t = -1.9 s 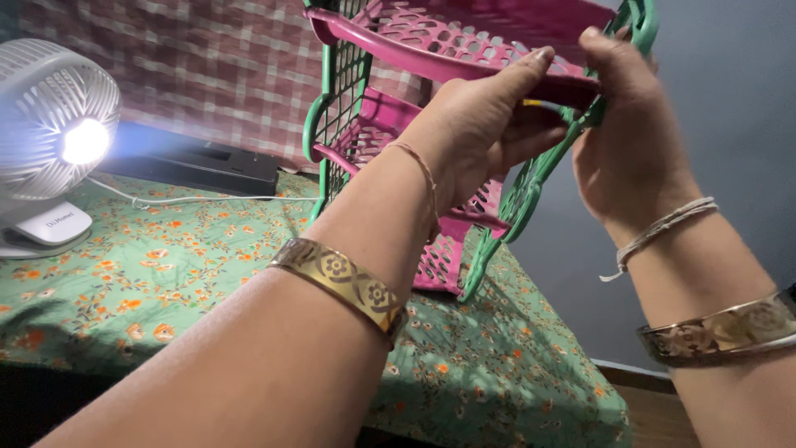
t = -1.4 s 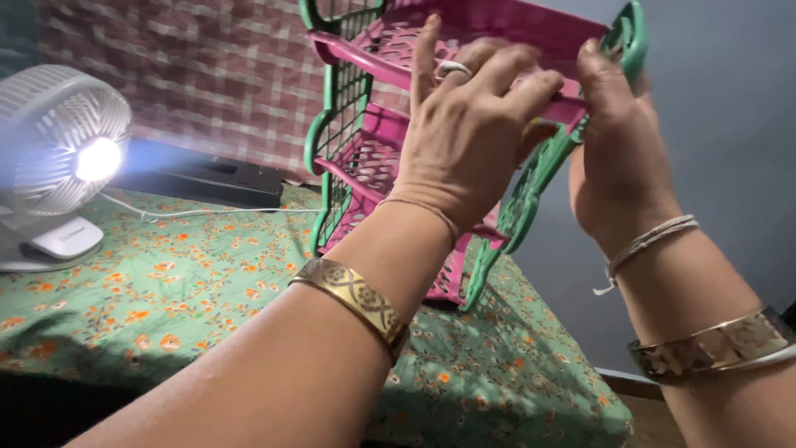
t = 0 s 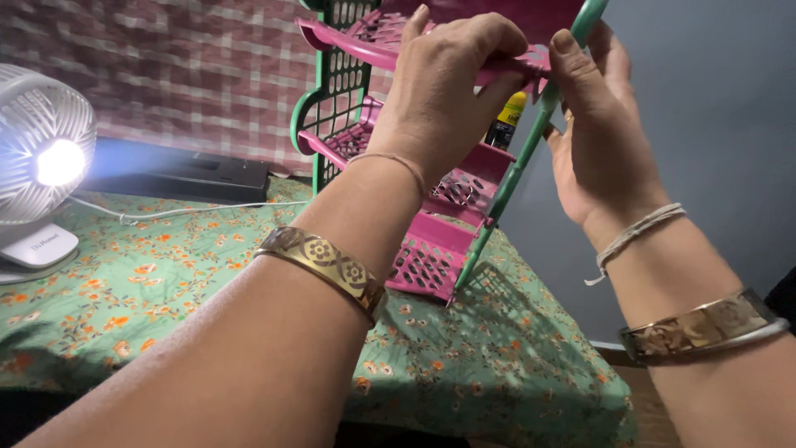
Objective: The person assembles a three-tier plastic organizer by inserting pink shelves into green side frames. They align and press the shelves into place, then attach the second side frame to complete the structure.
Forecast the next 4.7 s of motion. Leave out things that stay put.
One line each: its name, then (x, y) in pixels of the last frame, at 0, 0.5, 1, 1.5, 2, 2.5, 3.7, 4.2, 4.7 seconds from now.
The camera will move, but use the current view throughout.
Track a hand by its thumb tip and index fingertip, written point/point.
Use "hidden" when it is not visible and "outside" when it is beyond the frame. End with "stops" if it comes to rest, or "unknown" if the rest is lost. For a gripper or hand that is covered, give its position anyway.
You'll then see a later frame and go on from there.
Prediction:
pink three-shelf rack with green side: (442, 180) (425, 162) (432, 162) (423, 165) (420, 167) (419, 170) (418, 162) (412, 162) (413, 157)
green lattice side frame: (522, 162) (527, 150) (533, 158) (526, 163) (532, 167) (594, 198) (586, 163) (545, 163) (576, 174)
left hand: (521, 77)/(522, 48) (405, 131)/(324, 122) (424, 149)/(359, 141) (370, 204)/(334, 198) (410, 272)/(411, 274) (404, 272)/(407, 273) (405, 256)/(364, 269) (420, 258)/(422, 258) (412, 251)/(419, 255)
right hand: (573, 41)/(574, 11) (582, 30)/(566, 32) (583, 97)/(550, 113) (477, 260)/(495, 244) (474, 263)/(475, 264) (480, 277)/(496, 275) (495, 281)/(522, 256) (486, 265)/(510, 251) (500, 244)/(516, 247)

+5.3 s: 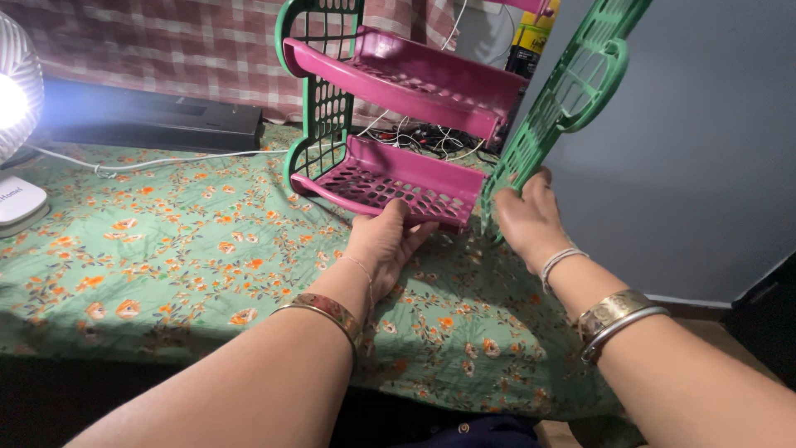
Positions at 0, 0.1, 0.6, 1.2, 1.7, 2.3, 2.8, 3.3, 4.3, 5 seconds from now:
pink three-shelf rack with green side: (405, 85) (405, 84) (405, 83) (412, 80) (422, 80) (420, 82) (410, 77) (394, 75) (390, 79) (395, 84)
green lattice side frame: (578, 81) (578, 80) (548, 79) (554, 79) (557, 84) (558, 83) (547, 75) (541, 57) (507, 64) (502, 78)
left hand: (406, 203)/(410, 204) (406, 203)/(410, 204) (414, 202)/(416, 199) (420, 207)/(420, 208) (418, 209)/(419, 210) (418, 206)/(418, 209) (414, 201)/(421, 205) (410, 198)/(416, 202) (426, 201)/(419, 202) (426, 198)/(423, 191)
right hand: (507, 190)/(520, 180) (507, 190)/(519, 181) (487, 191)/(505, 181) (485, 184)/(493, 180) (492, 177)/(479, 181) (497, 172)/(486, 179) (494, 161)/(479, 163) (495, 141)/(478, 153) (474, 143)/(460, 156) (462, 156)/(462, 166)

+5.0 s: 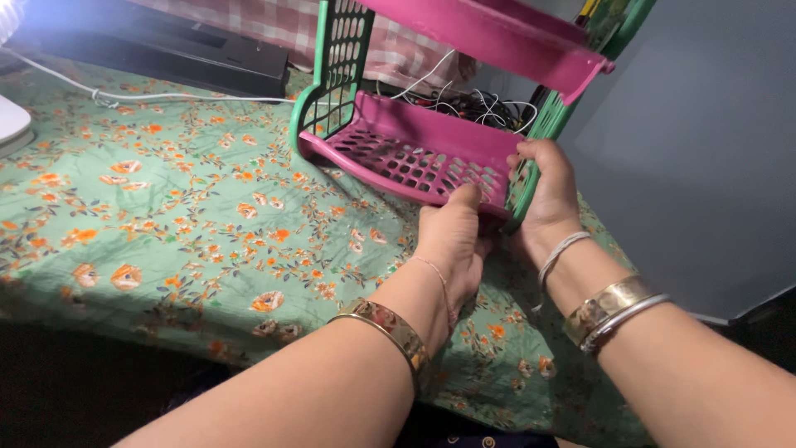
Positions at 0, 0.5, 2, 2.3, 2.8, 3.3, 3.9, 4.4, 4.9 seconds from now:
pink three-shelf rack with green side: (460, 44) (456, 53) (458, 46) (463, 55) (467, 45) (435, 46) (440, 37) stops
green lattice side frame: (597, 50) (574, 75) (609, 53) (609, 63) (617, 58) (564, 46) (547, 44) stops
left hand: (477, 188)/(471, 178) (481, 189)/(469, 190) (425, 189)/(436, 230) (438, 221)/(410, 267) (502, 219)/(531, 195) (477, 255)/(486, 215) (489, 254)/(492, 227) (491, 255)/(501, 220) (491, 247)/(504, 217)
right hand: (526, 142)/(522, 153) (523, 141)/(519, 154) (521, 204)/(525, 188) (520, 214)/(524, 196) (518, 226)/(524, 188) (532, 245)/(515, 211) (531, 246)/(522, 205) (538, 248)/(517, 217) (522, 267)/(516, 207)

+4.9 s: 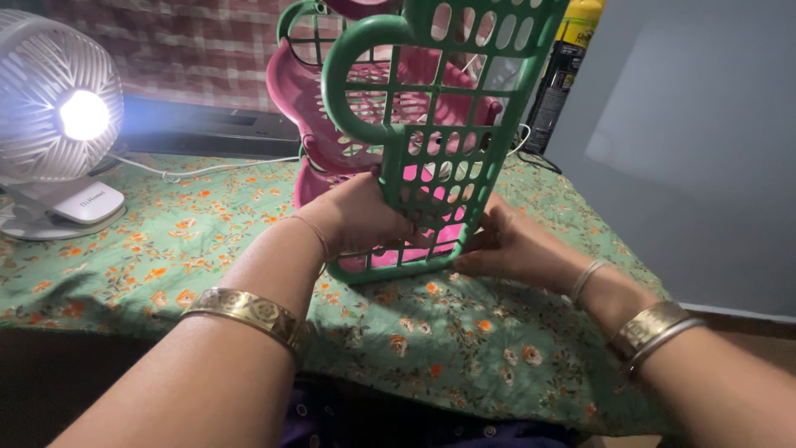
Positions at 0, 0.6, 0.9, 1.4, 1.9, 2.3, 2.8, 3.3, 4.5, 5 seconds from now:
pink three-shelf rack with green side: (361, 102) (358, 101) (365, 100) (384, 98) (379, 96) (381, 111) (372, 97) (370, 84) (398, 97) (420, 96)
green lattice side frame: (442, 90) (436, 90) (451, 96) (468, 99) (473, 101) (450, 108) (449, 96) (445, 92) (519, 101) (568, 111)
left hand: (421, 244)/(435, 221) (418, 249)/(433, 225) (419, 231)/(416, 199) (299, 71)/(322, 95) (360, 99)/(363, 109) outside outside outside (320, 37)/(314, 51) (373, 70)/(248, 40)
right hand: (457, 258)/(453, 213) (445, 260)/(439, 229) (445, 254)/(451, 213) (457, 220)/(463, 203) (462, 222)/(469, 198) (509, 123)/(530, 71) outside outside outside outside

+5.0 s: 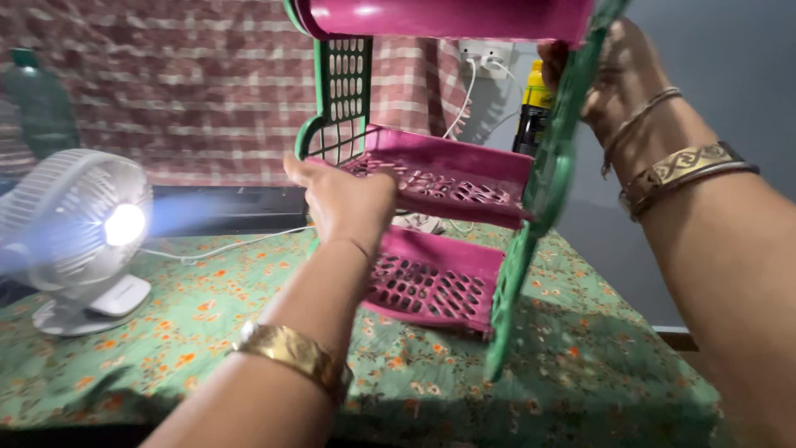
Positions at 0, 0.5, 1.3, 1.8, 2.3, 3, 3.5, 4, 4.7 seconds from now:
pink three-shelf rack with green side: (423, 184) (426, 178) (407, 175) (405, 182) (407, 184) (408, 179) (410, 192) (408, 195) (403, 189)
green lattice side frame: (547, 180) (586, 171) hidden (602, 148) hidden (642, 189) (569, 309) (573, 319) (573, 319)
left hand: (384, 171)/(283, 159) (384, 64)/outside (386, 20)/outside (386, 17)/outside (390, 19)/outside (377, 15)/outside (380, 27)/(285, 2) (387, 31)/outside (339, 26)/(285, 8)
right hand: (582, 15)/(564, 24) (561, 12)/(546, 26) (618, 26)/(569, 63) (564, 115)/(563, 75) (597, 46)/outside (685, 129)/(703, 117) (545, 237)/(557, 252) (580, 168)/(582, 157) outside

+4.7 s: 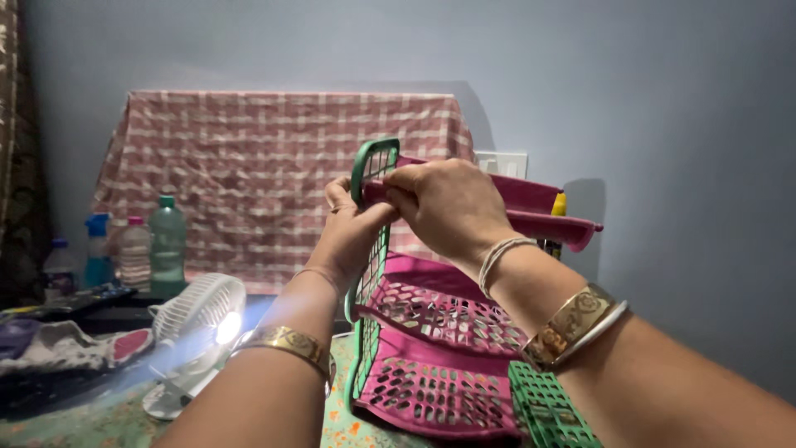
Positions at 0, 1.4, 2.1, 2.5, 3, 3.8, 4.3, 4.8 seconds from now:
left hand: (394, 198)/(361, 185) (388, 183)/(397, 192) (397, 159)/(402, 148) (406, 173)/(421, 152) (377, 142)/(414, 148) (364, 231)/(366, 202) (385, 272)/(383, 257) (378, 244)/(378, 266)
right hand: (383, 190)/(386, 186) (387, 217)/(393, 216) (401, 186)/(404, 198) (441, 174)/(446, 168) (389, 181)/(401, 175) (429, 165)/(431, 164) (464, 157)/(462, 138) (420, 290)/(422, 268)

